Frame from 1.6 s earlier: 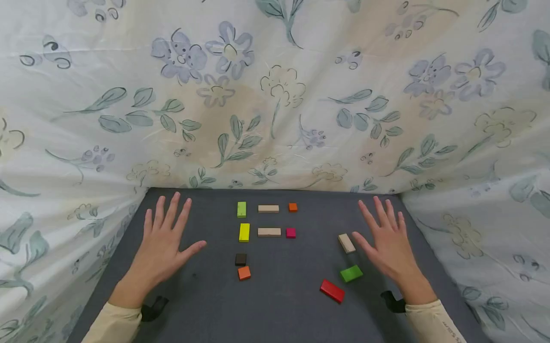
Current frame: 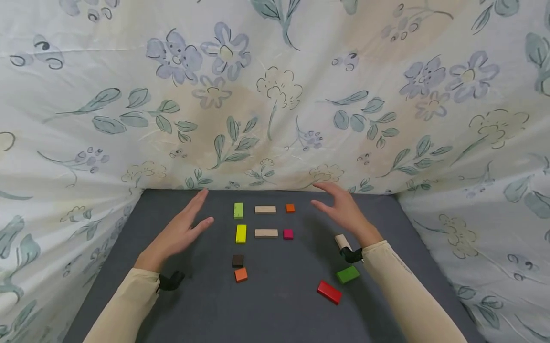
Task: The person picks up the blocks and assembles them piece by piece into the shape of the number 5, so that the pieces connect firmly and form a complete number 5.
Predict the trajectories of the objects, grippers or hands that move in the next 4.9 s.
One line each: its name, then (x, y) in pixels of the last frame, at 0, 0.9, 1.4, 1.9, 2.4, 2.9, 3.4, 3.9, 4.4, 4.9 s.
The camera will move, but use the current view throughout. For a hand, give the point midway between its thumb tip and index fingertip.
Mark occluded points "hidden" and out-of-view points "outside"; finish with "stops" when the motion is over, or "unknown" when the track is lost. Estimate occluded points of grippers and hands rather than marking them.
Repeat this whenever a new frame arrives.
left hand: (211, 205) (225, 206) (229, 208) (229, 209) (236, 210) stops
right hand: (315, 194) (293, 193) (288, 194) (286, 198) (281, 201) (276, 206) (275, 208) (273, 210) stops

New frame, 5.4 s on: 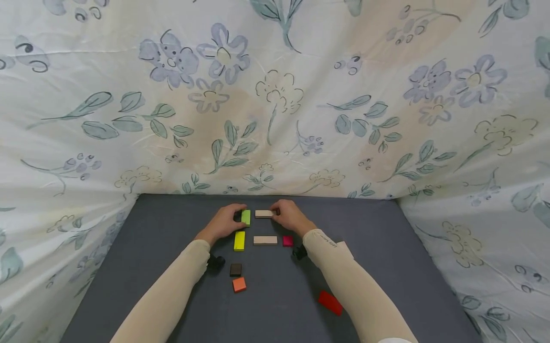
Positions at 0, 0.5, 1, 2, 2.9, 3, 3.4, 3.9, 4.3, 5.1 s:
left hand: (248, 216) (253, 217) (253, 216) (258, 214) (260, 223) stops
right hand: (272, 215) (272, 215) (272, 215) (285, 202) (291, 218) (291, 218) (290, 214) (285, 213) (282, 215) (280, 215)

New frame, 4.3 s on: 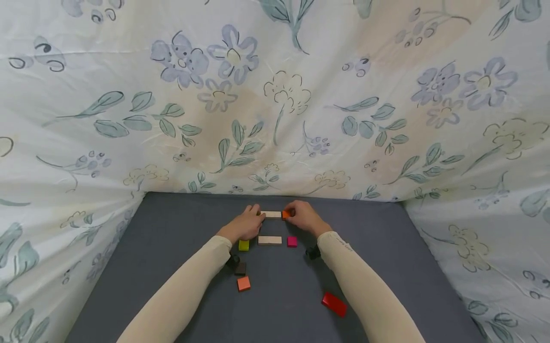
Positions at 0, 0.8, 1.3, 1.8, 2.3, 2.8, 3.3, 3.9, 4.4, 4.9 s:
left hand: (266, 220) (266, 220) (266, 221) (266, 222) (266, 220) (265, 215) (248, 230) (242, 240) stops
right hand: (287, 216) (285, 217) (285, 217) (284, 218) (284, 216) (283, 215) (283, 215) (281, 229) (278, 239) (278, 241)

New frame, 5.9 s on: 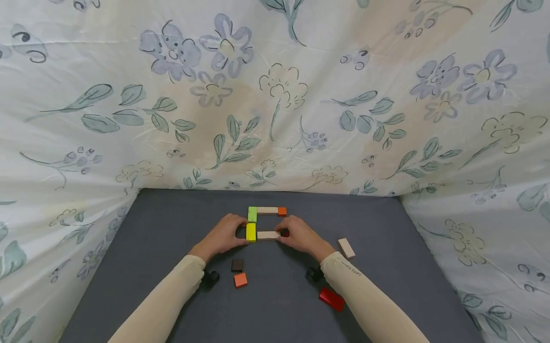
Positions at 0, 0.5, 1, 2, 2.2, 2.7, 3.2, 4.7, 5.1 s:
left hand: (250, 234) (251, 233) (251, 232) (257, 244) stops
right hand: (276, 237) (276, 236) (276, 236) (275, 236) (275, 235) (276, 234) (288, 234) (283, 235) (282, 235)

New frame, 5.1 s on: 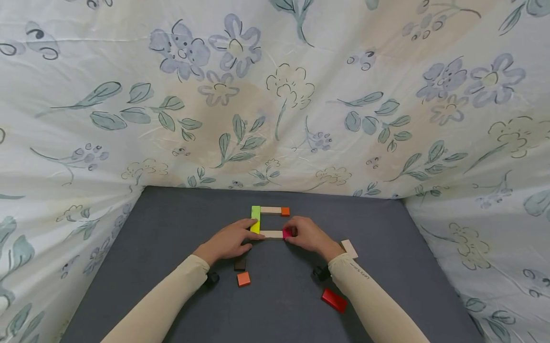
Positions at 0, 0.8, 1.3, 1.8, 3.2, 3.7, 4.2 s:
right hand: (285, 236) (285, 236) (285, 237) (286, 236) (320, 227) (349, 234) (353, 249)

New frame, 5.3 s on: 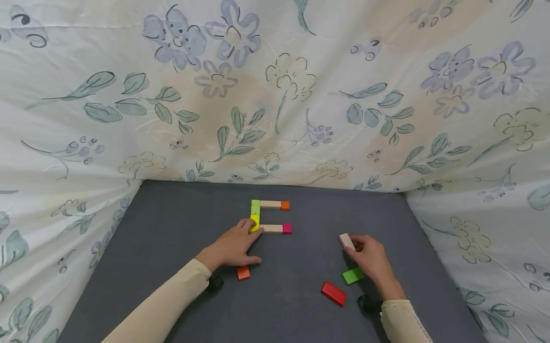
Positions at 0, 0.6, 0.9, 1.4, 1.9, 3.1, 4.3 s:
plain wooden block: (347, 243) (337, 239) (331, 239) (322, 239) (309, 240) (292, 242) (289, 242)
right hand: (350, 246) (341, 242) (333, 242) (324, 241) (311, 243) (294, 246) (292, 247)

